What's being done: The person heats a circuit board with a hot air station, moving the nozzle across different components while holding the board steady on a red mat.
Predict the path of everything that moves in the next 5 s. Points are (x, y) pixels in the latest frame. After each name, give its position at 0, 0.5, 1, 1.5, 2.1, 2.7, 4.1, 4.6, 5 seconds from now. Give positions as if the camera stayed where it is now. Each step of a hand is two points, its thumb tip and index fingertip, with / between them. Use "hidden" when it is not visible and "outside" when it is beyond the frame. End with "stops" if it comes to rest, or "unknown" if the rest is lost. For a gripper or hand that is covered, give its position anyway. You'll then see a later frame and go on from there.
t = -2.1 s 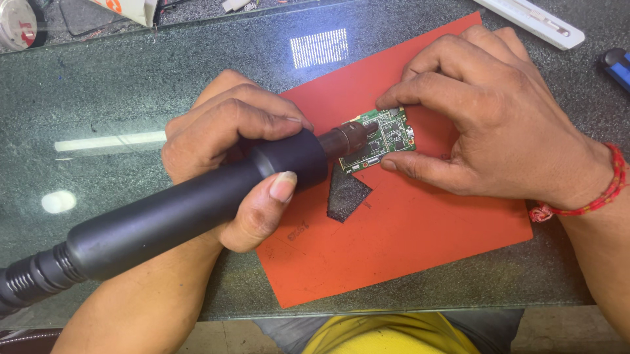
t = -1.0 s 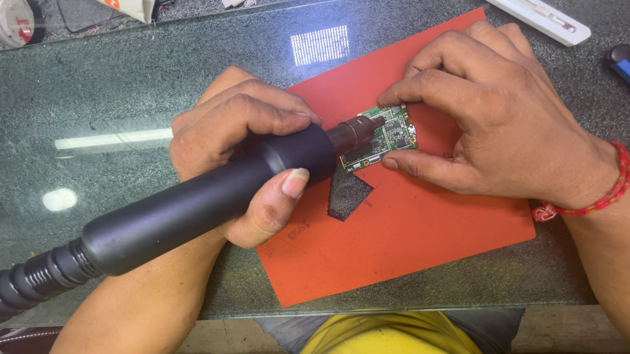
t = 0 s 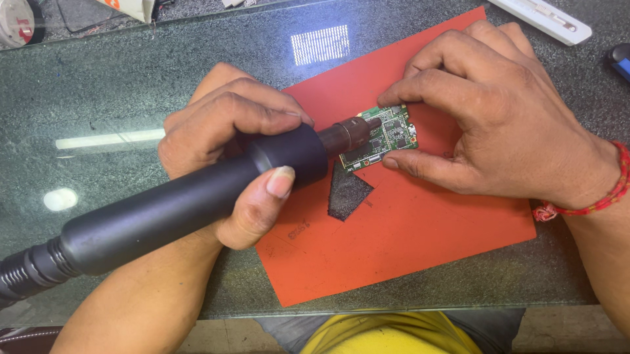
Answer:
black hot air gun: (219, 191) (226, 193) (219, 187) (220, 186) (225, 193) (216, 200) (237, 182) (256, 198) (253, 204)
left hand: (290, 176)/(281, 134) (298, 178)/(290, 130) (291, 171)/(283, 130) (293, 172)/(283, 130) (296, 179)/(288, 132) (292, 187)/(285, 139) (315, 177)/(304, 136) (326, 194)/(313, 144) (322, 197)/(309, 146)
right hand: (397, 167)/(395, 106) (396, 166)/(396, 105) (395, 167)/(396, 106) (395, 166)/(395, 105) (396, 168)/(395, 106) (400, 170)/(397, 109) (426, 159)/(395, 109) (427, 155)/(396, 108) (408, 163)/(395, 104)

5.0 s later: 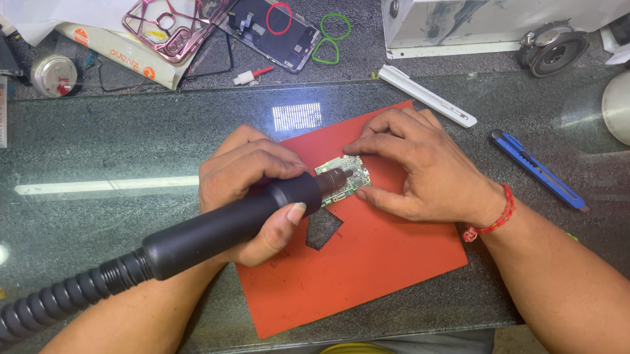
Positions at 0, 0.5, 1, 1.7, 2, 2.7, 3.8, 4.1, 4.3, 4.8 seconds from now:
black hot air gun: (248, 216) (232, 199) (225, 215) (227, 213) (228, 209) (233, 224) (232, 220) (233, 218) (239, 218) (244, 223)
green circuit board: (343, 180) (344, 173) (341, 167) (345, 160) (346, 158) (352, 162) stops
left hand: (299, 212)/(291, 177) (289, 184)/(278, 156) (281, 205)/(273, 176) (286, 201)/(278, 172) (286, 199)/(276, 169) (288, 208)/(280, 178) (289, 212)/(278, 179) (290, 209)/(280, 177) (295, 208)/(281, 178) (294, 214)/(284, 180)
right hand: (364, 197)/(352, 154) (366, 187)/(359, 147) (361, 185)/(362, 144) (370, 180)/(361, 136) (371, 177)/(360, 134) (364, 189)/(358, 142) (383, 181)/(361, 142) stops

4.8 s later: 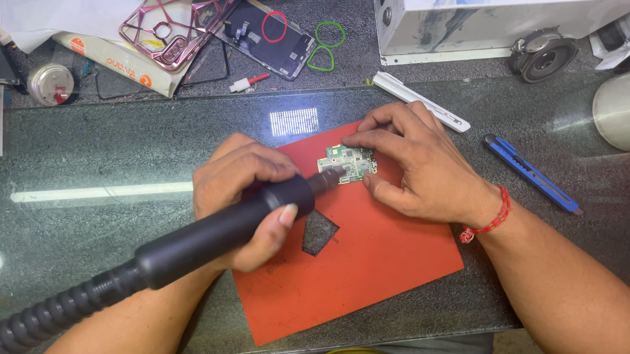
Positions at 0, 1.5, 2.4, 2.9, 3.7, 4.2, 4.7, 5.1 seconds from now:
black hot air gun: (240, 222) (197, 189) (233, 208) (226, 203) (226, 217) (228, 209) (230, 216) (226, 208)
green circuit board: (348, 164) (354, 174) stops
left hand: (288, 213)/(279, 182) (233, 174)/(254, 172) (282, 202)/(280, 180) (274, 194)/(274, 174) (280, 211)/(276, 185) (278, 199)/(275, 174) (282, 208)/(278, 182) (279, 199)/(274, 173)
right hand: (375, 183)/(352, 143) (355, 199)/(346, 154) stops

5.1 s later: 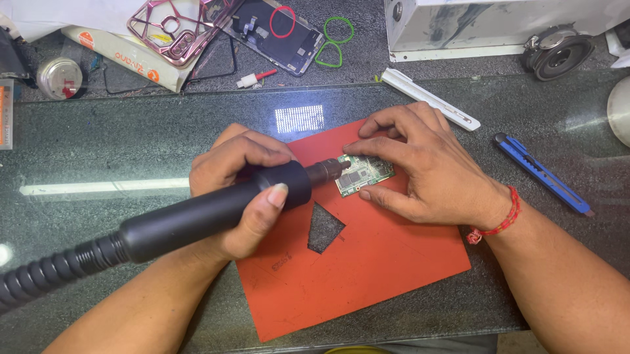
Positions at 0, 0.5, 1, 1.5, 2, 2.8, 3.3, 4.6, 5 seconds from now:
black hot air gun: (232, 206) (237, 214) (239, 218) (235, 219) (236, 220) (237, 214) (236, 215) (223, 181) (228, 205)
green circuit board: (362, 174) (362, 174) (361, 174) (361, 174) (361, 174) (361, 173) (361, 173) (357, 181) (357, 195)
left hand: (286, 196)/(280, 170) (290, 208)/(281, 181) (289, 210)/(285, 178) (285, 209)/(281, 179) (283, 211)/(281, 185) (293, 209)/(287, 180) (293, 210)/(286, 180) (271, 178)/(271, 166) (272, 193)/(265, 173)
right hand: (364, 197)/(353, 153) (365, 197)/(352, 153) (363, 197)/(350, 153) (363, 197)/(351, 153) (364, 198)/(352, 154) (363, 198)/(352, 154) (363, 198)/(353, 154) (363, 205)/(354, 163) (364, 214)/(352, 176)

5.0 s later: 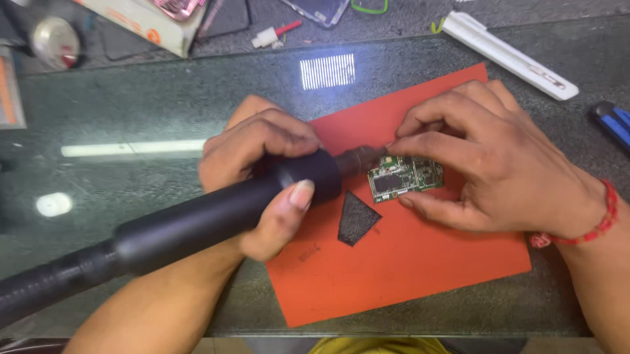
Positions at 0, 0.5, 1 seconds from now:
black hot air gun: (251, 204) (256, 206) (242, 225)
green circuit board: (405, 178) (415, 170) (409, 171)
left hand: (305, 192)/(294, 158) (312, 198)/(308, 164) (306, 217)/(300, 175)

